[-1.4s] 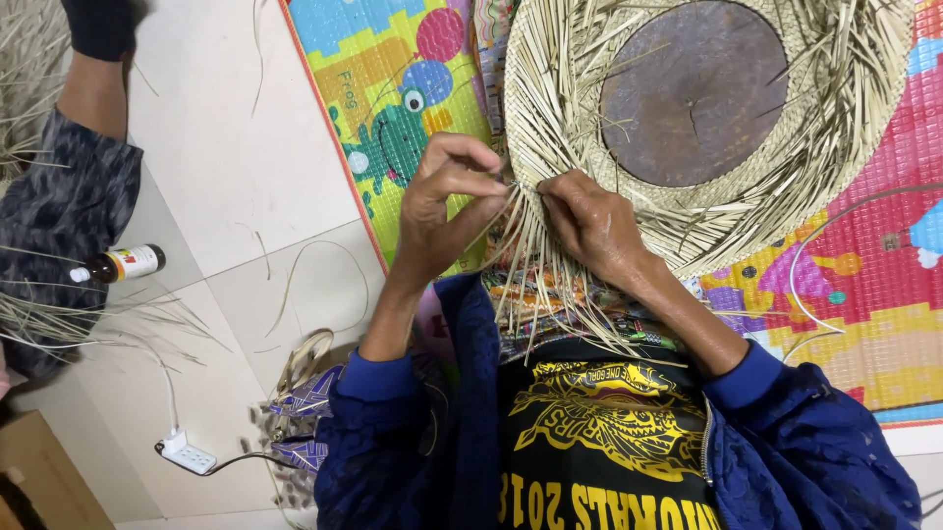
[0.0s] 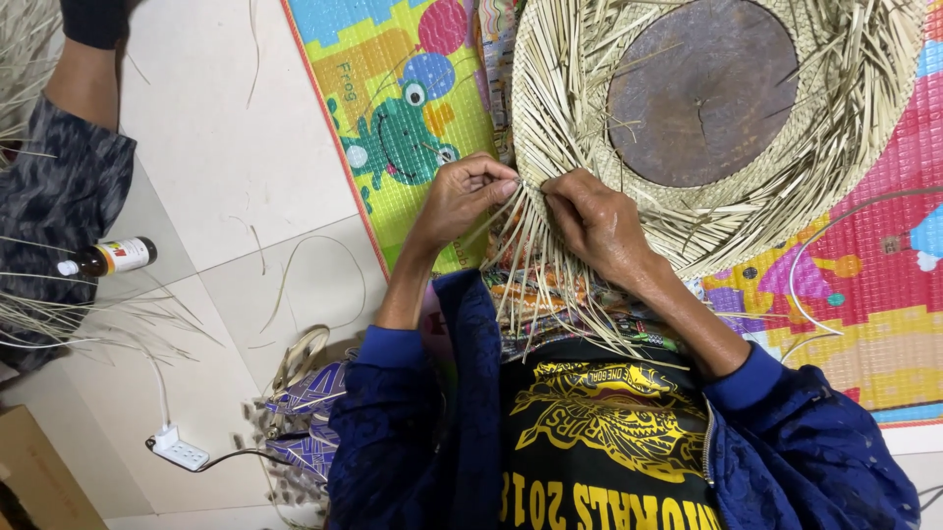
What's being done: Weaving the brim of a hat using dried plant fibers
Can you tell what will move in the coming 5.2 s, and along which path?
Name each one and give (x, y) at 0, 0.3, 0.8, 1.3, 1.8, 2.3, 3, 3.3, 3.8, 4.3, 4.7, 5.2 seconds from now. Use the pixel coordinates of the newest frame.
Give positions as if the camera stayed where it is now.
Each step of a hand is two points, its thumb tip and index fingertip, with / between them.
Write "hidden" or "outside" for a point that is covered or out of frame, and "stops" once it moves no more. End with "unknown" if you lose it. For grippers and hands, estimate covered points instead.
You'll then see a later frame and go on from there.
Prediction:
left hand: (516, 186)/(520, 178) (521, 184)/(522, 179) (522, 190)/(514, 181) (531, 170)/(521, 176) (529, 176)/(513, 184) (528, 173)/(509, 188) (525, 186)/(521, 191) (524, 189)/(518, 191) (529, 194)/(516, 201) stops
right hand: (555, 200)/(547, 194) (559, 199)/(545, 193) (572, 215)/(539, 185) (578, 226)/(539, 192) (701, 269)/(654, 240) (741, 213)/(733, 185) (581, 217)/(547, 201) (579, 207)/(542, 202) (588, 217)/(549, 194) (570, 214)/(538, 191) (563, 209)/(538, 198) (568, 205)/(540, 194)

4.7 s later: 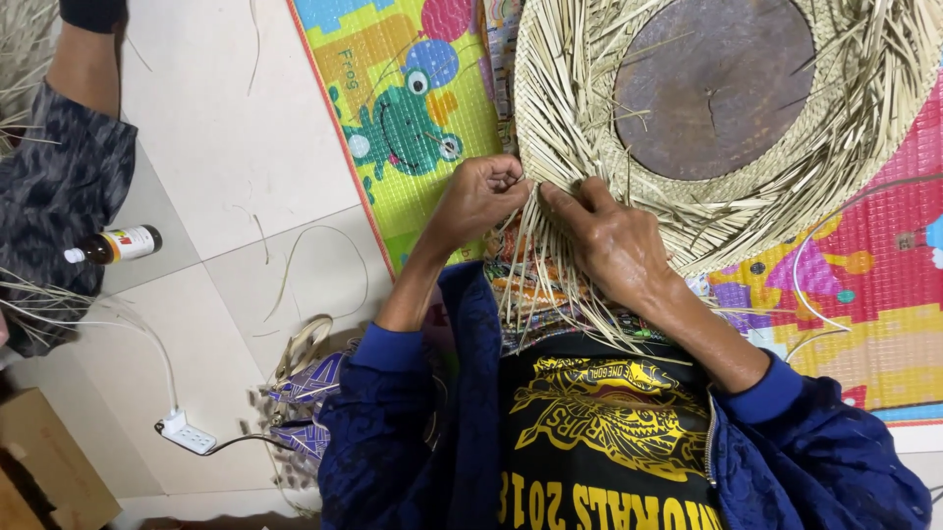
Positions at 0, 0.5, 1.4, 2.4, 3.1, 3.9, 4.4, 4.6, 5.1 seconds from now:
left hand: (532, 187)/(524, 198) (532, 191)/(523, 196) (523, 188)/(529, 195) (522, 185)/(530, 182) (510, 197)/(513, 191) (518, 188)/(524, 179) (522, 186)/(525, 180) (532, 178)/(526, 179) (536, 162)/(537, 151)
right hand: (570, 206)/(544, 194) (575, 201)/(547, 189) (562, 201)/(548, 201) (566, 198)/(556, 190) (562, 199)/(556, 191) (564, 200)/(553, 196) (563, 201)/(555, 194) (562, 199)/(555, 190) (570, 189)/(553, 170)

